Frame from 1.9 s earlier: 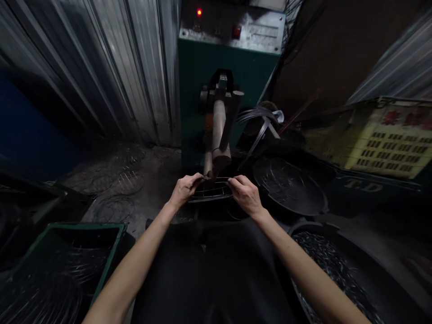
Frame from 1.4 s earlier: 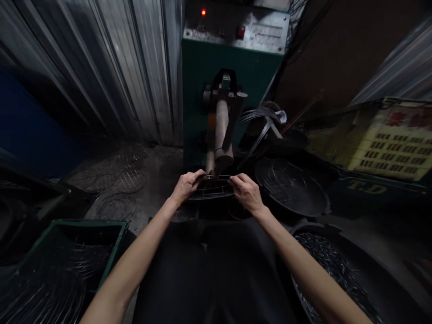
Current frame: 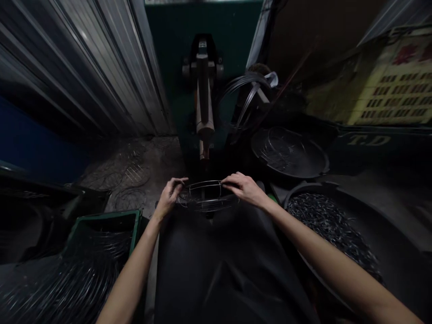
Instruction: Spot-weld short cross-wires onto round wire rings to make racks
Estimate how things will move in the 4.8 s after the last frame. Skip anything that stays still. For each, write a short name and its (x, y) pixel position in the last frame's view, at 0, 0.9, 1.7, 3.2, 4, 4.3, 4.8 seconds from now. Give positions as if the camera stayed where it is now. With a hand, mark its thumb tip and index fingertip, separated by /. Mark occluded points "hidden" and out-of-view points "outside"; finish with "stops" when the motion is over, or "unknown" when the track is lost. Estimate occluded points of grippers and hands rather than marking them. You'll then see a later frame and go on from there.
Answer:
oval wire rack: (205, 195) (203, 177) (203, 171) (210, 188) (211, 201) (214, 197) (208, 179)
left hand: (183, 184)/(187, 182) (198, 163)/(199, 162) (199, 159)/(198, 161) (193, 183)/(192, 185) (209, 188)/(209, 191) (208, 189)/(207, 191) (203, 169)/(203, 171)
right hand: (223, 186)/(220, 186) (213, 163)/(212, 162) (212, 160)/(212, 160) (229, 184)/(231, 181) (223, 188)/(217, 188) (227, 195)/(222, 194) (225, 169)/(216, 169)

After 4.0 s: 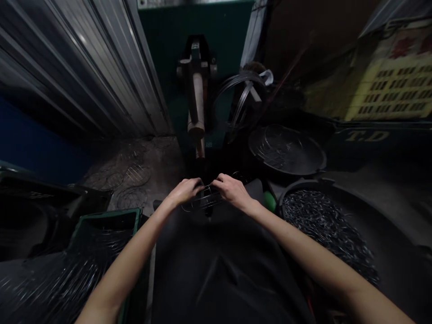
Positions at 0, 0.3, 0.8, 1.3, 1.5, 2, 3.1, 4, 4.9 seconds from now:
oval wire rack: (206, 198) (209, 194) (202, 177) (199, 171) (199, 171) (198, 171) (202, 166) (197, 169) (199, 167)
left hand: (203, 186)/(204, 188) (202, 187)/(202, 189) (197, 167)/(197, 170) (195, 160)/(196, 160) (194, 160)/(195, 161) (194, 161)/(194, 162) (193, 154)/(191, 157) (196, 164)/(195, 163) (194, 160)/(196, 155)
right hand: (217, 186)/(212, 185) (221, 192)/(217, 192) (218, 167)/(210, 167) (214, 159)/(208, 159) (213, 158)/(208, 159) (212, 160)/(208, 161) (232, 153)/(228, 150) (204, 168)/(207, 161) (204, 165)/(207, 161)

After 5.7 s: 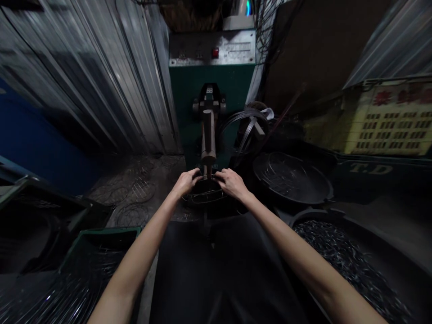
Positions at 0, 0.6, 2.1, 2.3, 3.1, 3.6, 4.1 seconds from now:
oval wire rack: (205, 191) (215, 191) (215, 210) (210, 202) (209, 191) (212, 187) (213, 205)
left hand: (202, 177)/(203, 178) (200, 181)/(198, 182) (209, 202)/(209, 202) (205, 190)/(205, 191) (202, 177)/(202, 178) (202, 177)/(202, 177) (196, 197)/(195, 199)
right hand: (213, 179)/(213, 179) (238, 177)/(234, 176) (220, 205)/(221, 204) (219, 192)/(219, 193) (215, 178)/(215, 178) (237, 172)/(234, 170) (232, 198)/(232, 193)

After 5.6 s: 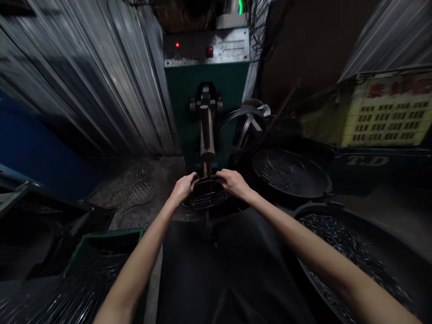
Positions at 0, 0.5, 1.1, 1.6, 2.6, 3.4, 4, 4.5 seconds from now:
oval wire rack: (206, 193) (205, 188) (212, 188) stops
right hand: (216, 180)/(215, 181) (215, 176)/(215, 177) (236, 163)/(232, 161) (236, 174)/(229, 173) (221, 183)/(218, 177) (220, 178)/(217, 176) (219, 176)/(216, 174) (227, 168)/(223, 167)

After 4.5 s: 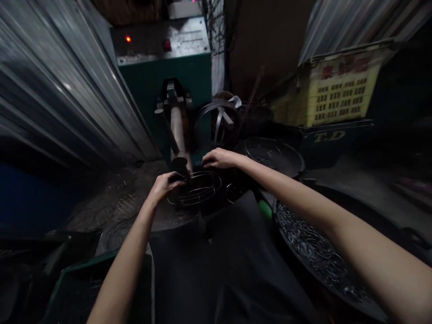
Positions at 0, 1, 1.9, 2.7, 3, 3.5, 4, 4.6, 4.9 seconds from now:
oval wire rack: (194, 188) (194, 185) (201, 189) (206, 223) (203, 225) (201, 226) (199, 227) (197, 228) (196, 210)
left hand: (186, 182)/(184, 178) (179, 186)/(179, 182) (198, 196)/(186, 189) (205, 227)/(197, 218) (211, 226)/(208, 220) (207, 228)/(210, 226) (208, 234)/(211, 234) (190, 223)/(192, 221) (190, 206)/(187, 206)
right hand: (206, 168)/(202, 167) (217, 174)/(213, 175) (206, 183)/(200, 186) (211, 215)/(208, 215) (210, 217)/(207, 217) (208, 219)/(206, 219) unknown

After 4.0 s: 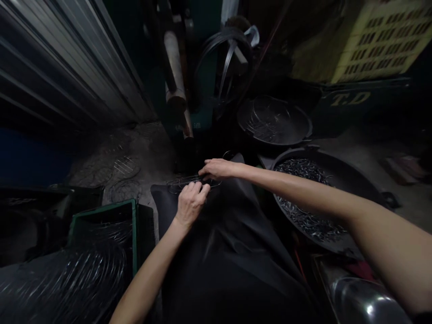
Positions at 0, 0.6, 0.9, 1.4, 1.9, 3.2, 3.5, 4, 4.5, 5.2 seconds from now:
oval wire rack: (195, 184) (193, 184) (192, 167) (188, 154) (196, 143) (185, 145) (184, 144) (192, 146) (190, 145) (194, 147)
left hand: (204, 189)/(206, 189) (186, 179)/(188, 178) (186, 163)/(183, 163) (186, 153)/(183, 155) (188, 153)/(184, 156) (184, 140)/(180, 142) (183, 140)/(180, 142) (183, 142)/(179, 141) (173, 146)/(173, 144) (176, 142)/(179, 138)

